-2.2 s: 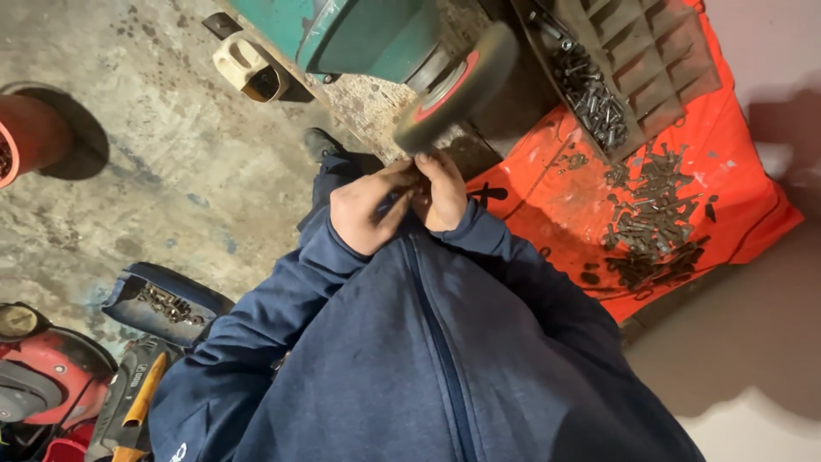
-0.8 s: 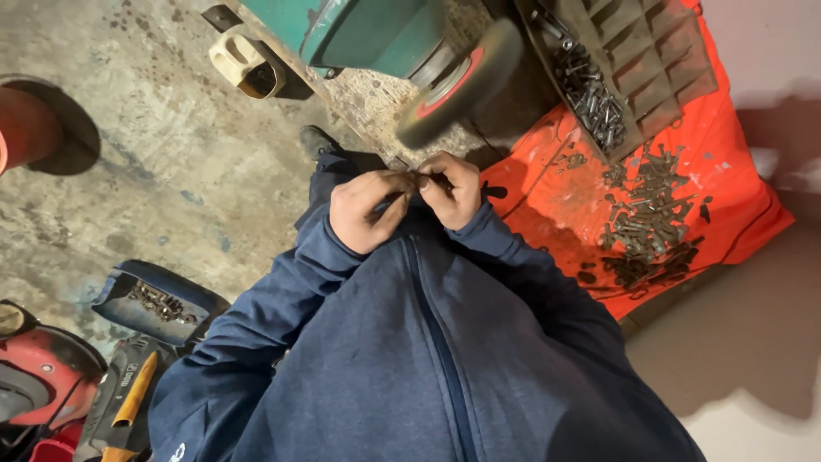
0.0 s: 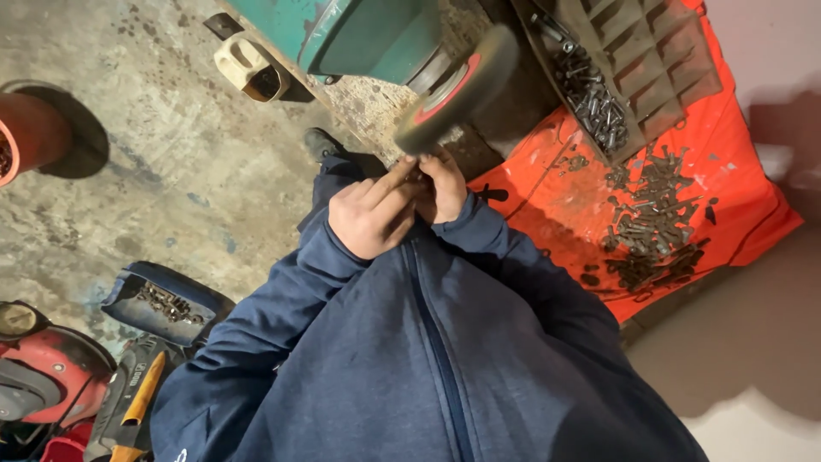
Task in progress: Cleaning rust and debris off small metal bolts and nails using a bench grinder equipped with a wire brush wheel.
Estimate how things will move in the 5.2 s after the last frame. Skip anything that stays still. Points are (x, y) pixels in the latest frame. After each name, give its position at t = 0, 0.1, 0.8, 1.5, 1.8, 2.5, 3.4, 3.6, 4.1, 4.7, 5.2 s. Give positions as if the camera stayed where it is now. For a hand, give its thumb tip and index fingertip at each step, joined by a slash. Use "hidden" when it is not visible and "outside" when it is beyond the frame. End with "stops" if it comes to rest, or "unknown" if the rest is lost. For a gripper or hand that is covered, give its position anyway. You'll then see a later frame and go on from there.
small metal bolt: (417, 160) (417, 161) (424, 157) (413, 184) (408, 181) (405, 158) (407, 157) (407, 156) (407, 159) (410, 158) hidden
left hand: (407, 210)/(415, 188) (407, 208)/(413, 189) (409, 207)/(416, 190) (400, 189)/(400, 180) (398, 185)/(393, 181) (394, 164)/(396, 161) (397, 157)/(397, 159) (397, 158)/(399, 159) (395, 162)/(398, 160) (399, 160)/(401, 162) (422, 200)/(421, 195)
right hand: (423, 156)/(416, 151) (424, 159)/(417, 153) (432, 152)/(420, 166) (427, 180)/(425, 180) (418, 182)/(418, 165) (419, 159)/(417, 162) (420, 157)/(416, 156) (421, 155)/(419, 156) (420, 155)/(416, 161) (424, 153)/(421, 160) (608, 126)/(612, 126)

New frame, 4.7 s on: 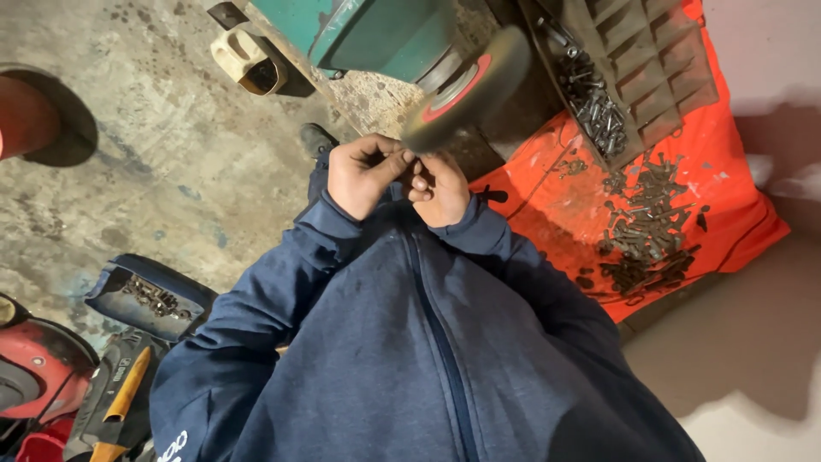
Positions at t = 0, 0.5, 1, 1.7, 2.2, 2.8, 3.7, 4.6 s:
small rusty screw: hidden hidden hidden hidden hidden hidden (443, 156) (423, 122)
left hand: (404, 156)/(406, 157) (424, 197)/(423, 192) (461, 177)/(477, 150) (447, 193)/(459, 167) (449, 199)/(455, 174) (455, 199)/(461, 177) (435, 166)/(438, 151) (420, 132)/(415, 121)
right hand: (428, 151)/(425, 157) (610, 132)/(614, 132) (571, 168)/(575, 159) (557, 133)/(560, 127) (550, 132)/(557, 127) (570, 143)/(577, 137) (442, 160)/(433, 157) (426, 123)/(419, 123)

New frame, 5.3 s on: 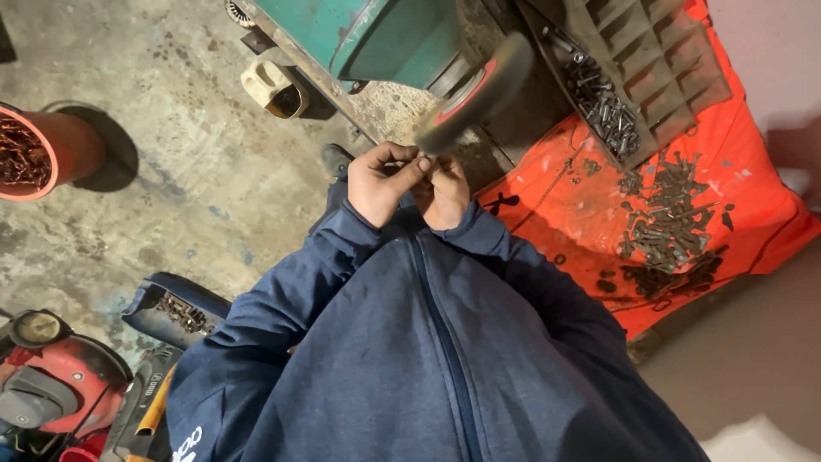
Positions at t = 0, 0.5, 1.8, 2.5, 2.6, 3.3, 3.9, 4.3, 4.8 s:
small rusty screw: (427, 157) (426, 159) (424, 160) (423, 164) (423, 166) (424, 179) (422, 167) stops
left hand: (421, 165)/(416, 159) (419, 169)/(416, 162) (418, 170)/(425, 163) (412, 171)/(417, 168) (411, 173)/(416, 170) (414, 186)/(418, 173) (414, 173)/(418, 168) (417, 167)/(419, 167) (417, 165)/(417, 168)
right hand: (428, 157)/(422, 157) (428, 160)/(424, 159) (434, 158)/(425, 162) (436, 164)/(425, 175) (433, 168)/(423, 178) (432, 183)/(429, 180) (433, 169)/(427, 171) (438, 165)/(431, 169) (439, 162)/(432, 165)

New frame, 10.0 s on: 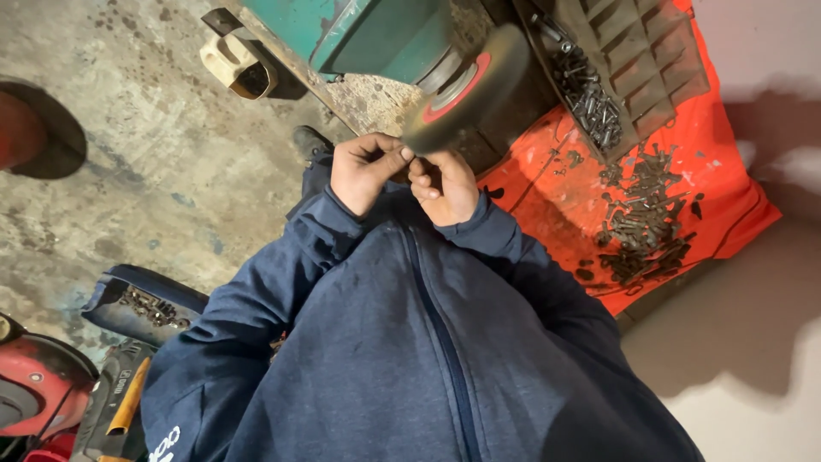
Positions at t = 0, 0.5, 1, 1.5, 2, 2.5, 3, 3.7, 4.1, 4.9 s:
small rusty screw: (413, 153) (412, 153) (411, 157) (416, 151) (417, 153) (394, 170) (374, 162) (441, 161) (477, 129) (483, 93)
left hand: (404, 151)/(407, 153) (402, 152)/(406, 154) (402, 162)/(402, 151) (408, 155)/(412, 155) (410, 152)/(408, 158) (382, 167)/(391, 167) (360, 162)/(365, 164) (435, 166)/(439, 165) (467, 129)/(470, 130) (481, 99)/(477, 93)
right hand: (426, 147)/(418, 150) (425, 150)/(418, 153) (424, 154)/(420, 160) (426, 147)/(423, 153) (427, 148)/(412, 156) (408, 172)/(399, 168) (388, 173)/(387, 158) (447, 171)/(453, 164) (484, 133)/(489, 125) (482, 101)/(481, 94)

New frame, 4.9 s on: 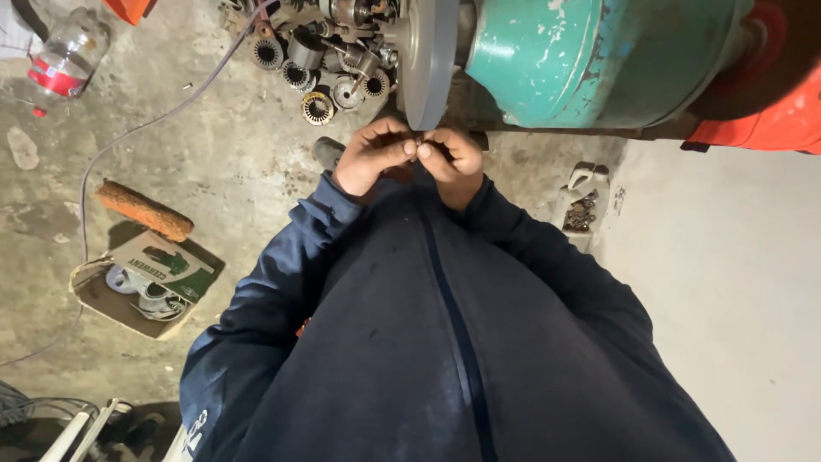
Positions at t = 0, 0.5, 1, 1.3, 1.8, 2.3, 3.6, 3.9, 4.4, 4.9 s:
left hand: (409, 146)/(411, 142) (407, 136)/(404, 136) (412, 133)/(409, 135) (409, 131)/(407, 131) (406, 128)/(402, 133) (411, 137)/(410, 138) (467, 217)/(477, 214) (445, 207)/(452, 206) (444, 208)/(434, 219) (497, 262)/(493, 268)
right hand: (420, 148)/(421, 142) (424, 138)/(419, 134) (429, 136)/(423, 130) (423, 135)/(417, 130) (422, 132)/(415, 130) (426, 141)/(425, 138) (574, 178)/(580, 178) (752, 67)/(768, 73) (756, 160)/(762, 162) (710, 154)/(712, 154)

